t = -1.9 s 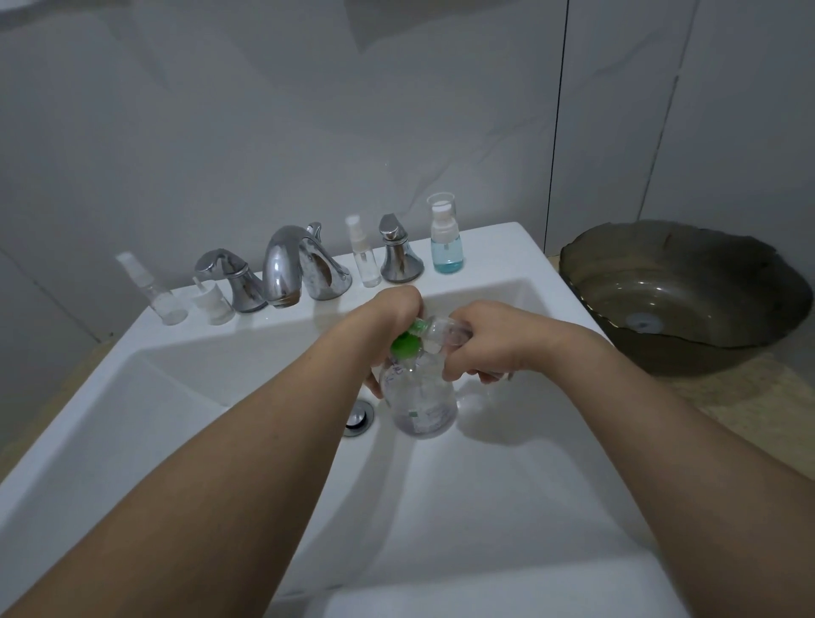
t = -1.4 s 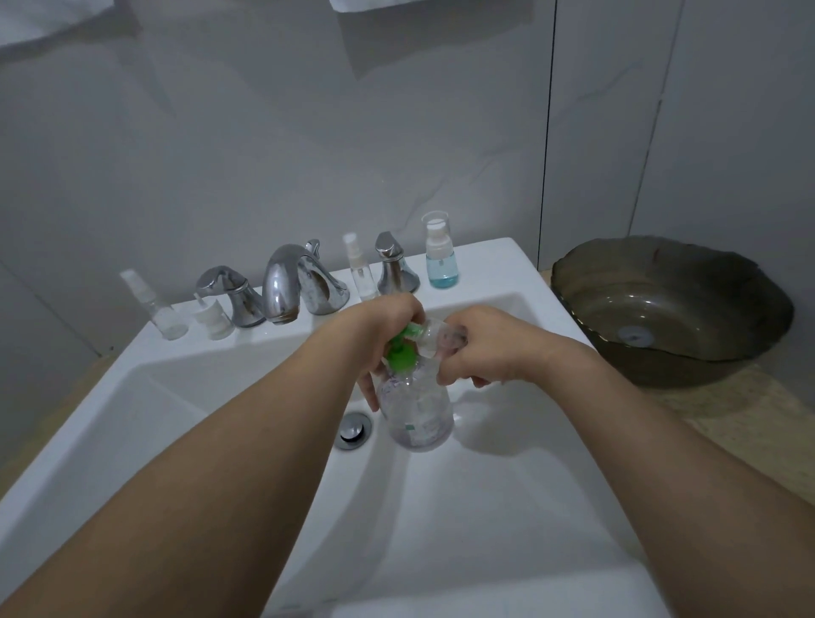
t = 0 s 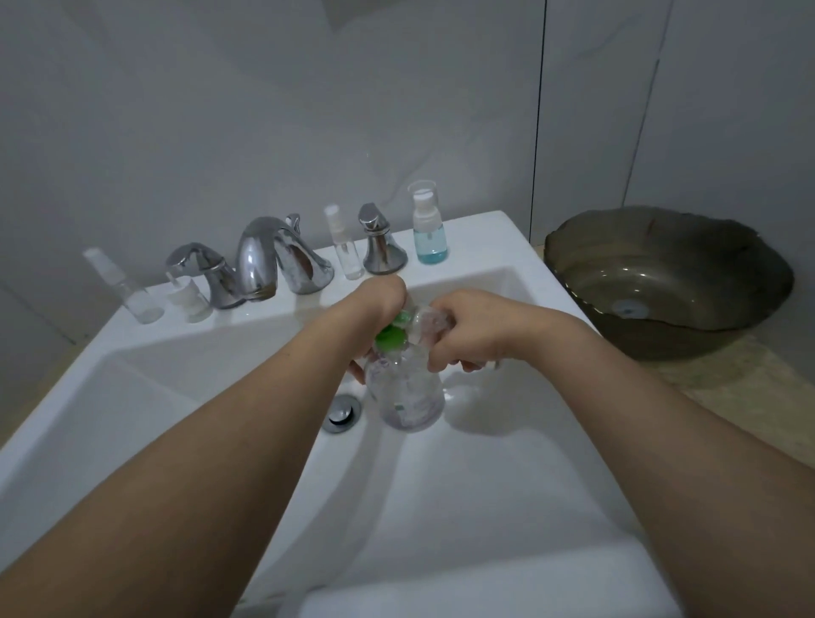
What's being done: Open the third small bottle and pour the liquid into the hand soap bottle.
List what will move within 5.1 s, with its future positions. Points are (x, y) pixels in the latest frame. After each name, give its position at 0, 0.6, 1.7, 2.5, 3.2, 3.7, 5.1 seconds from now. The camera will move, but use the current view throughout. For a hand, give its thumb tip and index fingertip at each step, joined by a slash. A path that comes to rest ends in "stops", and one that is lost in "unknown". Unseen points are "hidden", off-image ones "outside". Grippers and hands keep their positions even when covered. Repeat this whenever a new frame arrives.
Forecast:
left hand: (399, 309)/(404, 326) (413, 301)/(404, 336) (395, 303)/(406, 337) (401, 300)/(404, 334) (393, 309)/(400, 327) (401, 303)/(402, 331) (389, 311)/(398, 328)
right hand: (432, 363)/(432, 349) (429, 354)/(428, 333) (429, 350)/(431, 338) (419, 342)/(426, 331) (421, 355)/(428, 342) (422, 343)/(428, 334) (424, 357)/(431, 346)

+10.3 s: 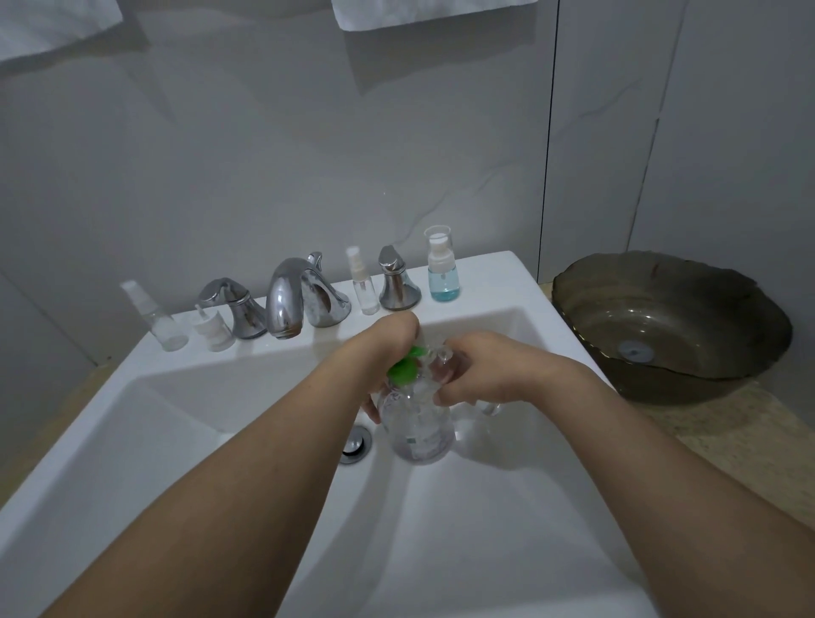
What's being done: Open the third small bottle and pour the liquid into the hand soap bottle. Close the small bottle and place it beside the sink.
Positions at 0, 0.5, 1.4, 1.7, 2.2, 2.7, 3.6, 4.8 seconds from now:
tall clear plastic bottle: (447, 363) (450, 365) (455, 369) (462, 367) (438, 359) (255, 417) (273, 379) (265, 388)
white pump cap with clear cover: (213, 330) (213, 330) (213, 330) (213, 330) (213, 330) (213, 330) (193, 346) (211, 363)
left hand: (411, 340)/(419, 364) (408, 344)/(415, 361) (413, 332)/(419, 358) (391, 330)/(401, 371) (335, 369)/(351, 403) (176, 399)/(178, 412) (208, 351)/(182, 342) (216, 346)/(200, 358)
right hand: (434, 398)/(443, 379) (434, 398)/(442, 380) (440, 402)/(448, 383) (439, 397)/(452, 380) (397, 370)/(412, 354) (216, 425)/(230, 404) (256, 396)/(258, 389) (252, 418)/(258, 402)

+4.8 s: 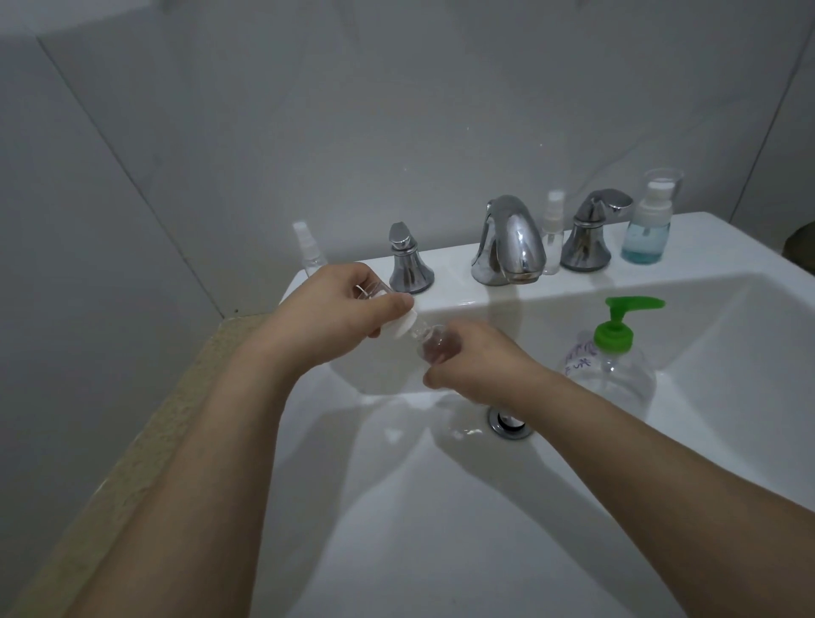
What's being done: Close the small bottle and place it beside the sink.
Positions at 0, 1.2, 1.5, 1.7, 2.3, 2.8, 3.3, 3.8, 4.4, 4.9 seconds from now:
tall clear plastic bottle: (441, 347) (437, 350) (437, 351) (436, 351) (438, 352) (436, 352) (437, 355) (436, 357) (435, 357) (420, 346)
white pump cap with clear cover: (392, 313) (402, 332) (405, 335) (407, 334) (407, 334) (406, 331) (403, 338) (403, 333) (399, 329) (378, 315)
left hand: (409, 293)/(387, 305) (420, 305)/(404, 322) (411, 308)/(396, 331) (409, 323)/(408, 327) (415, 325)/(410, 325) (422, 329)/(412, 324) (421, 319)/(408, 329) (422, 342)/(411, 333) (423, 332)/(410, 330) (407, 307)/(377, 325)

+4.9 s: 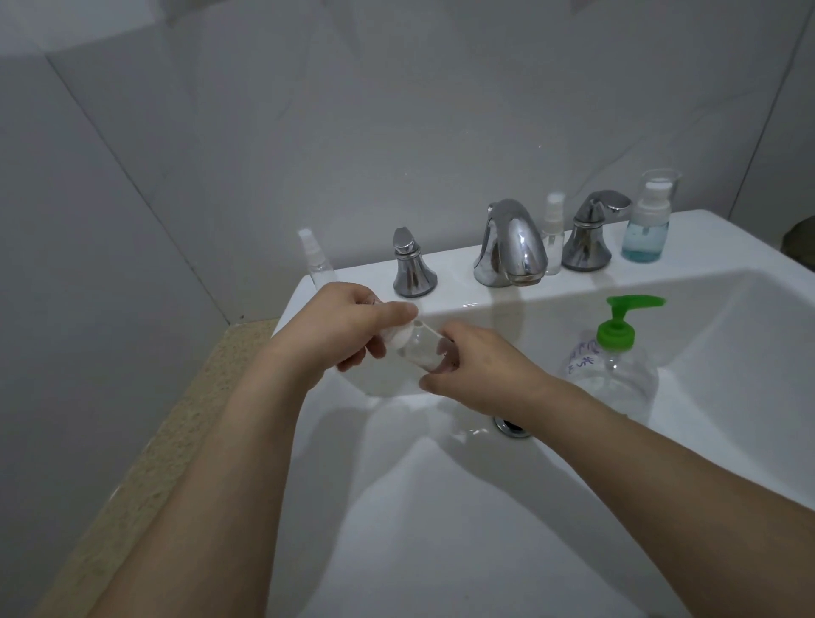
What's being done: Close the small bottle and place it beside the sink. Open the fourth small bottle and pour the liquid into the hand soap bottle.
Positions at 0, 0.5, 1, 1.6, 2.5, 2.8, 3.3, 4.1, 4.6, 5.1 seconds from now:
tall clear plastic bottle: (425, 348) (423, 351) (421, 343) (425, 337) (370, 259) (367, 254) (368, 262) stops
white pump cap with clear cover: (383, 319) (381, 318) (382, 302) (387, 281) (355, 209) (351, 204) stops
small slim spray bottle: (317, 261) (317, 261) (317, 261) (317, 261) (317, 261) (317, 261) (317, 261) (398, 334) (418, 359) (421, 345)
left hand: (412, 310)/(383, 329) (415, 320)/(388, 330) (420, 313)/(380, 319) (422, 308)/(405, 304) (396, 273)/(373, 261) (389, 274)/(371, 271) (326, 259)/(285, 245) (405, 321)/(390, 331) (399, 348)/(399, 355) (402, 324)/(396, 338)
right hand: (422, 377)/(433, 354) (417, 382)/(428, 361) (407, 380)/(417, 364) (403, 367)/(416, 353) (421, 369)/(427, 296) (423, 368)/(428, 300) (421, 366)/(426, 297) (408, 364)/(422, 340) (424, 391)/(443, 371) (432, 368)/(439, 354)

